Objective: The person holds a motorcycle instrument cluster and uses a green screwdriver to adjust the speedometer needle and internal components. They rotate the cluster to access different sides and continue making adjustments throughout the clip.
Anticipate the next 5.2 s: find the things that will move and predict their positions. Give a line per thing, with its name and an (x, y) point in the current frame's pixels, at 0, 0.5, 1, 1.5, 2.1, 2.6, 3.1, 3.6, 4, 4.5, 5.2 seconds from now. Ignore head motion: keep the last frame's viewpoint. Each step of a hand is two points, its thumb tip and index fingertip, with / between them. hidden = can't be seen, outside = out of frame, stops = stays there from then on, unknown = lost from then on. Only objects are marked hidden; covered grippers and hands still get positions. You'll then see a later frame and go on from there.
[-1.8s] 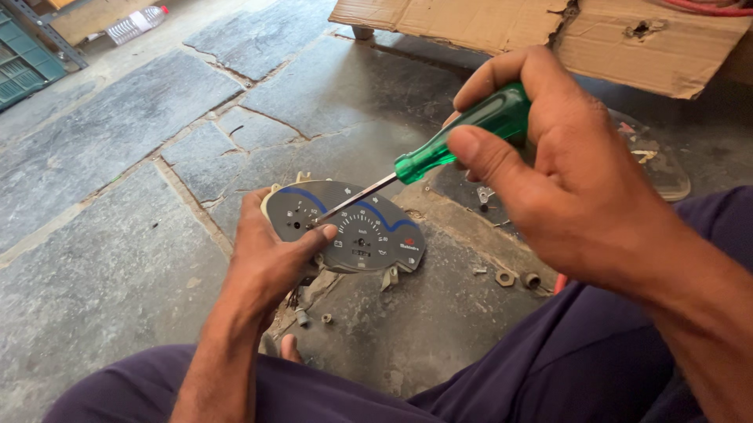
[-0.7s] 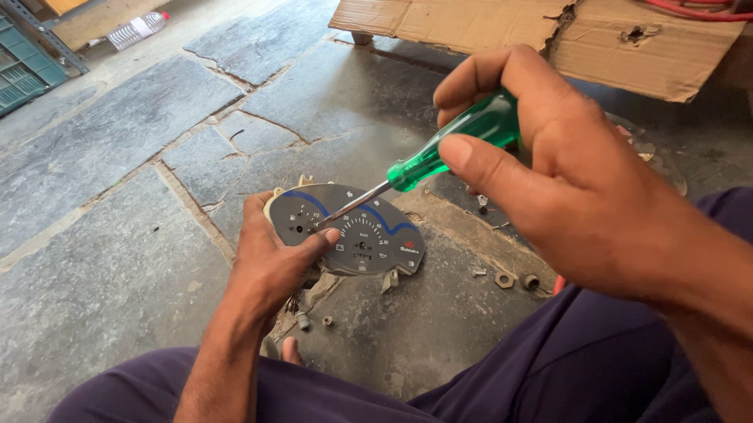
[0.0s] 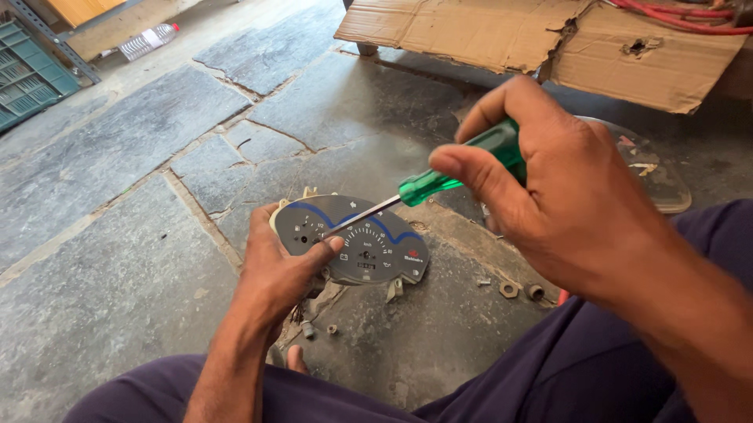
green-handled screwdriver: (424, 186) (427, 186) (429, 183) (434, 185) (488, 201) (495, 226) (488, 220) (491, 212) (487, 201) (482, 205) (473, 212)
left hand: (337, 241)/(289, 208) (339, 238)/(287, 208) (313, 244)/(290, 209) (327, 242)/(288, 203) (338, 245)/(298, 192) (335, 245)/(293, 195) (335, 245)/(295, 197) (335, 245)/(295, 199) (330, 245)/(288, 202) (323, 251)/(280, 206) (330, 244)/(289, 200)
right hand: (436, 157)/(467, 141) (449, 163)/(476, 149) (458, 168)/(473, 137) (463, 180)/(466, 146) (499, 184)/(502, 180) (497, 225)/(513, 224) (489, 221)/(505, 211) (514, 221)/(526, 211) (493, 230)/(497, 189) unknown

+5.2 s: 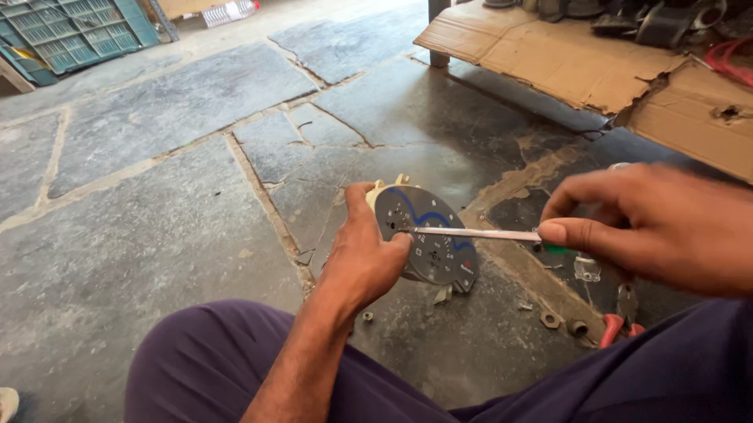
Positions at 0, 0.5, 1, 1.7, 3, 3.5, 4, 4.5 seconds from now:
green-handled screwdriver: (547, 239) (550, 230) (551, 221) (551, 230) (562, 245) (566, 243) (563, 255) (562, 225)
right hand: (560, 244)/(569, 232) (556, 240)/(573, 236) (556, 245)/(571, 218) (556, 233)/(571, 222) (560, 243)/(573, 239) (561, 237)/(573, 235) (548, 242)/(569, 244) (574, 254)/(558, 226)

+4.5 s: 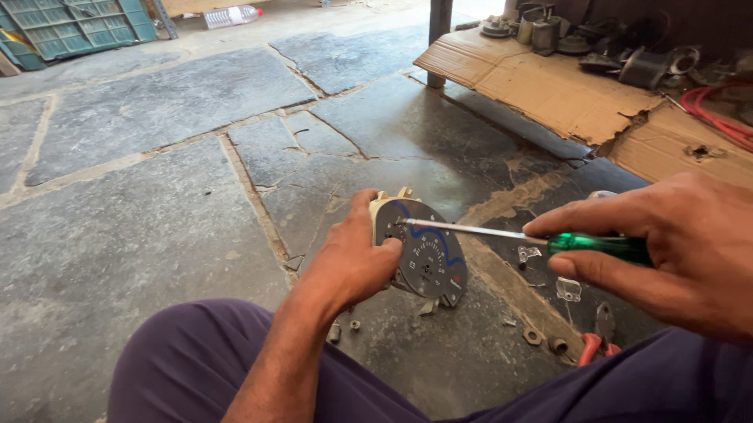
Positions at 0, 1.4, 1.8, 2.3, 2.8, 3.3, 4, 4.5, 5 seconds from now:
grey speedometer instrument cluster: (418, 250) (420, 252) (422, 251) (421, 257) (420, 255) (412, 258) (404, 260) (398, 261) (391, 271)
green-handled screwdriver: (553, 242) (560, 269) (563, 240) (559, 244) (562, 252) (562, 253) (530, 215) (534, 228) (471, 357)
left hand: (391, 244)/(373, 193) (402, 244)/(376, 200) (405, 243)/(376, 198) (406, 247)/(373, 204) (407, 248)/(372, 205) (399, 247)/(366, 204) (391, 246)/(346, 210) (379, 246)/(326, 227) (348, 223)/(298, 255)
right hand: (563, 271)/(548, 243) (571, 288)/(552, 261) (570, 257)/(580, 240) (571, 273)/(583, 249) (571, 279)/(580, 254) (568, 284)/(573, 240) (553, 227)/(561, 209) (569, 256)/(567, 247) (503, 354)/(496, 341)

